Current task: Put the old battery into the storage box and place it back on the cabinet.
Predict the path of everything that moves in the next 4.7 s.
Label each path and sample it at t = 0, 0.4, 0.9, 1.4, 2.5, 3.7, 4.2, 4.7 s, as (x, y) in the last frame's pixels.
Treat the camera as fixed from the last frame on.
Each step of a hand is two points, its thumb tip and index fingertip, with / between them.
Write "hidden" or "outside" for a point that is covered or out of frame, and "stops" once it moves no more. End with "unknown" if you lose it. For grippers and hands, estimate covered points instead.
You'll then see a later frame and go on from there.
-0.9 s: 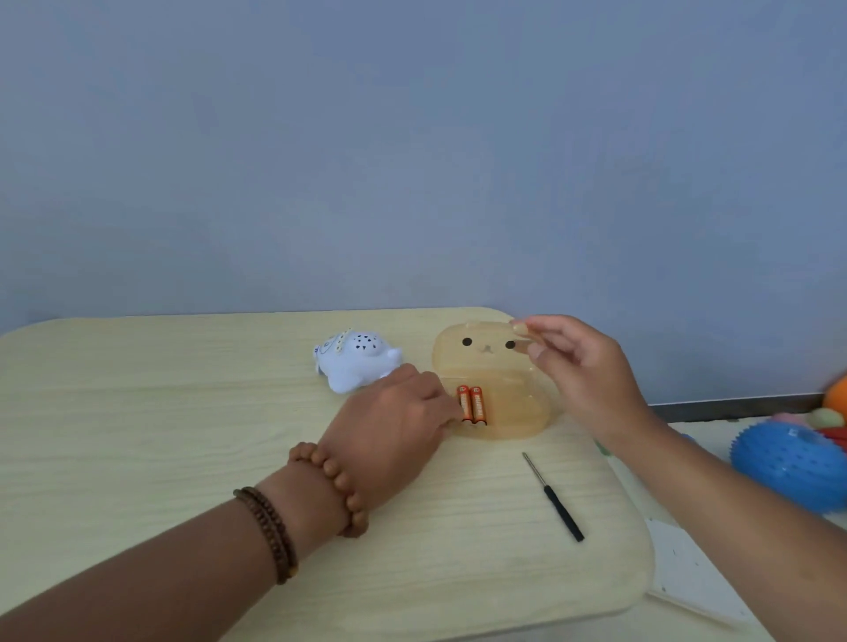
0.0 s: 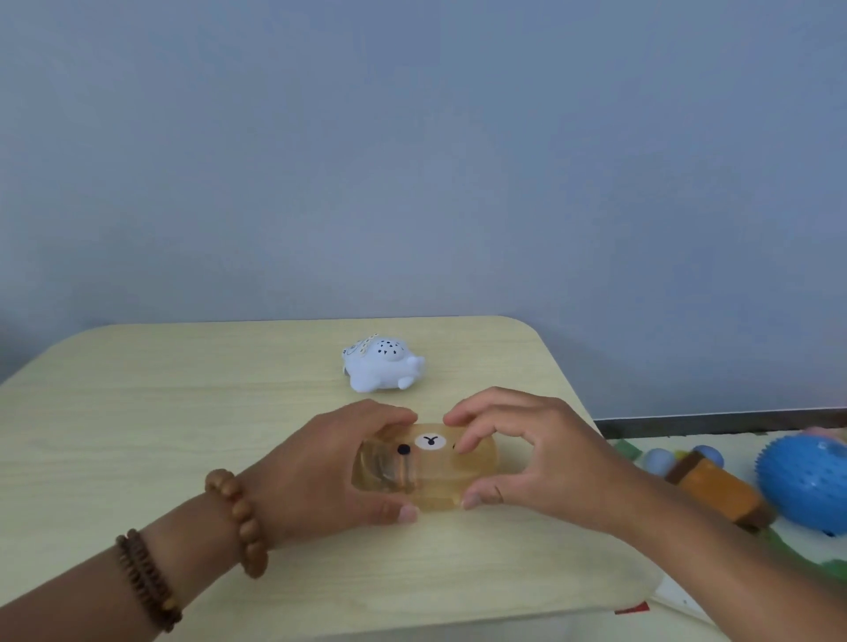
translucent yellow bear-face storage box: (427, 466) (429, 471) (431, 473) (433, 472) outside hidden hidden hidden
small black-handled screwdriver: hidden hidden hidden (581, 489) outside hidden hidden hidden
left hand: (421, 515)/(422, 410) (410, 522)/(415, 427) (411, 524)/(416, 425) (406, 526)/(417, 423) outside unknown
right hand: (459, 501)/(458, 455) (449, 513)/(433, 421) (447, 520)/(436, 416) (562, 486)/(573, 500) outside unknown

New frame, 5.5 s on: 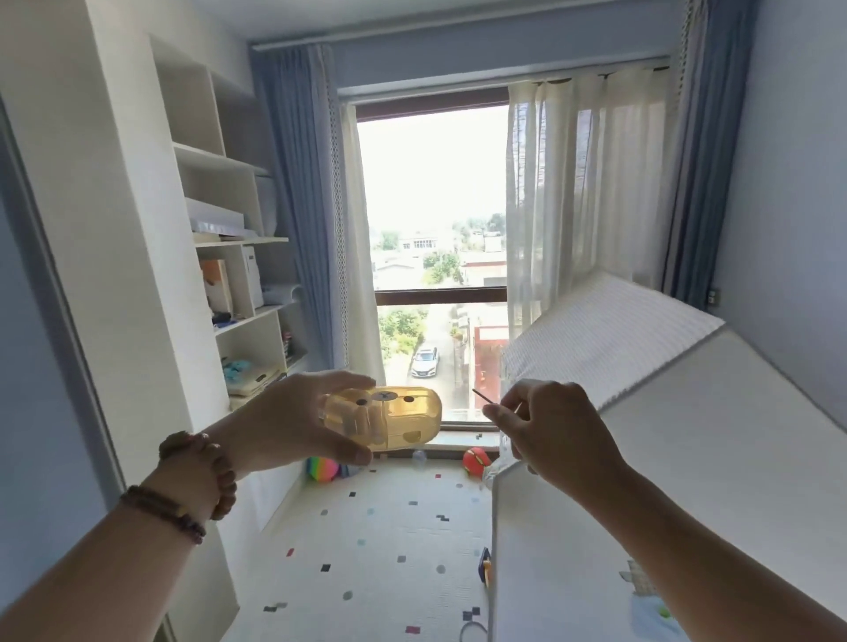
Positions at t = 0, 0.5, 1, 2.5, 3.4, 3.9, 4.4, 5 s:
translucent yellow bear-face storage box: (383, 418) (345, 349) (329, 317) (310, 289) (272, 299) (264, 303) stops
small black-handled screwdriver: (502, 410) (422, 344) (379, 322) (340, 290) (284, 295) (273, 303) stops
left hand: (370, 461)/(378, 382) (338, 370)/(341, 331) (322, 331)/(329, 308) (313, 295)/(307, 285) (277, 305)/(267, 294) (270, 306)/(255, 300) stops
right hand: (485, 404)/(499, 414) (413, 342)/(421, 350) (374, 321)/(379, 326) (338, 289)/(340, 292) (282, 293)/(283, 298) (270, 302)/(275, 304) stops

